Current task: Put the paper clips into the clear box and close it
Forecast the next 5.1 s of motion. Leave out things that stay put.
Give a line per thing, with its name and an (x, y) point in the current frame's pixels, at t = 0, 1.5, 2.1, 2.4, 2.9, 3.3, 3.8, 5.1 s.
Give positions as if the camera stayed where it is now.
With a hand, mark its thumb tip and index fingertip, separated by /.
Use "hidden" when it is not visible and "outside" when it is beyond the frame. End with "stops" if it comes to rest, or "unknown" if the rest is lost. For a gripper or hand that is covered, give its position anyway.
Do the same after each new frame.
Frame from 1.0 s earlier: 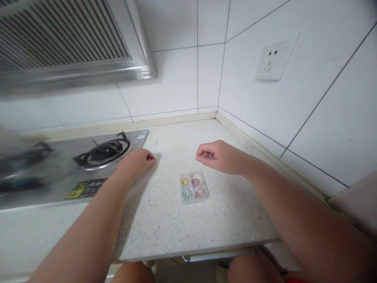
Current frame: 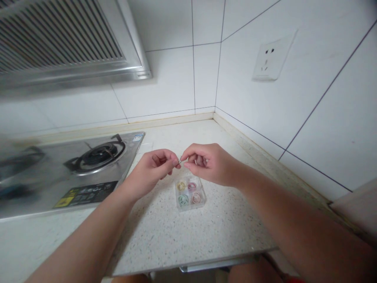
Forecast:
clear compartment box of paper clips: (190, 193) (190, 193) (190, 193) (190, 193) (191, 192) (189, 179) (186, 173) (186, 173)
white round paper clip: (181, 162) (185, 141) (184, 145) (187, 142) (187, 145) (186, 148) (186, 140) (187, 139)
left hand: (180, 160)/(179, 166) (173, 153)/(176, 161) (177, 156)/(175, 165) (180, 174)/(178, 176) (180, 181)/(178, 184) (179, 169)/(177, 174) (177, 161)/(176, 168) (175, 162)/(179, 166)
right hand: (186, 166)/(184, 163) (184, 140)/(186, 142) (185, 143)/(187, 145) (186, 141)/(188, 145) (186, 144)/(187, 147) (186, 146)/(187, 148) (187, 139)/(188, 142) (184, 136)/(181, 143)

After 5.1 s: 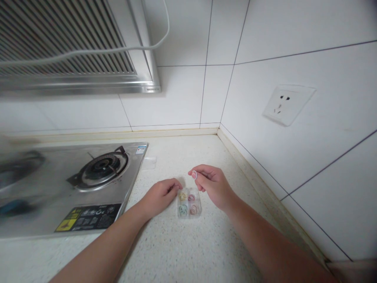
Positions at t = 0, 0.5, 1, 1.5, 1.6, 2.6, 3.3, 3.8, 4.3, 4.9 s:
right hand: (191, 173)/(188, 176) (191, 174)/(190, 178) (190, 176)/(192, 178) (190, 180)/(191, 179) (189, 179)/(192, 178) (190, 179)/(188, 170) (193, 174)/(194, 175) (191, 179)/(193, 178) (191, 177)/(193, 178) (194, 175)/(196, 176)

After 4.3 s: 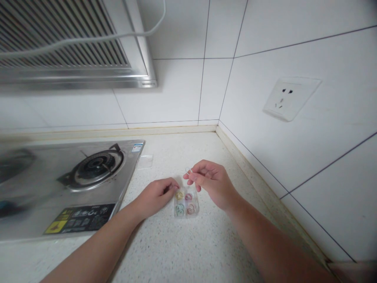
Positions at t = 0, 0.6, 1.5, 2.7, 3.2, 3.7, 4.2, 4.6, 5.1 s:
white round paper clip: (189, 171) (191, 169) (194, 167) (192, 168) (192, 168) (191, 169) (192, 170) (196, 173) (197, 174)
right hand: (188, 175)/(190, 176) (190, 173)/(192, 174) stops

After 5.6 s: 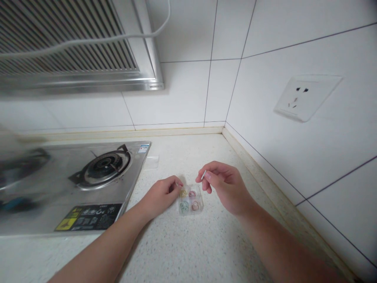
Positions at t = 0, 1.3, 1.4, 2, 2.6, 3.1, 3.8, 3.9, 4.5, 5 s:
white round paper clip: (203, 175) (204, 177) (202, 178) (206, 185) (197, 184) (184, 203) hidden hidden hidden hidden
left hand: (180, 187)/(183, 189) (181, 188)/(182, 189) (181, 188)/(182, 188) (180, 188)/(183, 187) (181, 188)/(182, 188) (180, 187)/(183, 187) (180, 187)/(182, 187) (180, 187)/(183, 187) (178, 180)/(180, 178) (157, 166)/(156, 152)
right hand: (202, 173)/(199, 177) (199, 185)/(205, 185) (200, 183)/(204, 184) (200, 185)/(201, 185) (196, 186)/(198, 187) (188, 203)/(191, 205) (192, 193)/(194, 196) (194, 190)/(194, 192) (205, 171)/(204, 173) (207, 166)/(204, 168)

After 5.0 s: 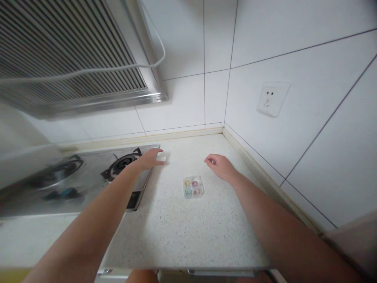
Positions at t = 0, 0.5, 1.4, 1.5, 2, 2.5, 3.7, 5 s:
clear plastic lid: (163, 159) (162, 160) (183, 177) (181, 178) (179, 183) (179, 181) (187, 179) (186, 179)
left hand: (165, 164)/(164, 152) (164, 168)/(164, 157) (178, 168)/(190, 167) (176, 167)/(189, 167) (175, 165)/(188, 163) (173, 162)/(186, 163) (184, 183)/(182, 158) (186, 180)/(184, 165)
right hand: (207, 161)/(205, 163) (204, 162)/(203, 164) (202, 164)/(201, 167) (201, 165)/(200, 167) (200, 166)/(198, 168) (197, 167)/(194, 167) (190, 183)/(189, 161) (194, 180)/(192, 160)

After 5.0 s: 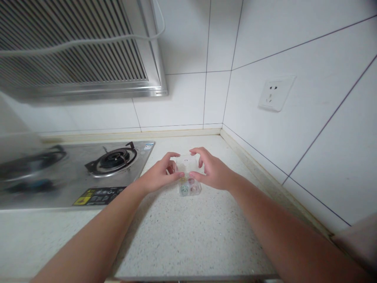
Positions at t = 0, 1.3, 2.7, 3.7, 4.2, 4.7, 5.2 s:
clear compartment box of paper clips: (190, 185) (189, 185) (189, 182) (189, 179) (190, 169) (191, 166) (189, 166)
clear plastic lid: (187, 164) (192, 164) (189, 176) (188, 175) (189, 166) (191, 162) (189, 162)
left hand: (184, 174)/(182, 159) (181, 204)/(182, 178) (182, 195)/(184, 174) (183, 190)/(183, 174) (184, 176)/(183, 160) (184, 175)/(183, 154) (183, 171)/(186, 158)
right hand: (191, 174)/(191, 152) (195, 176)/(191, 151) (190, 171)/(188, 176) (193, 189)/(189, 169) (193, 176)/(189, 160) (197, 171)/(189, 157) (196, 168)/(189, 158)

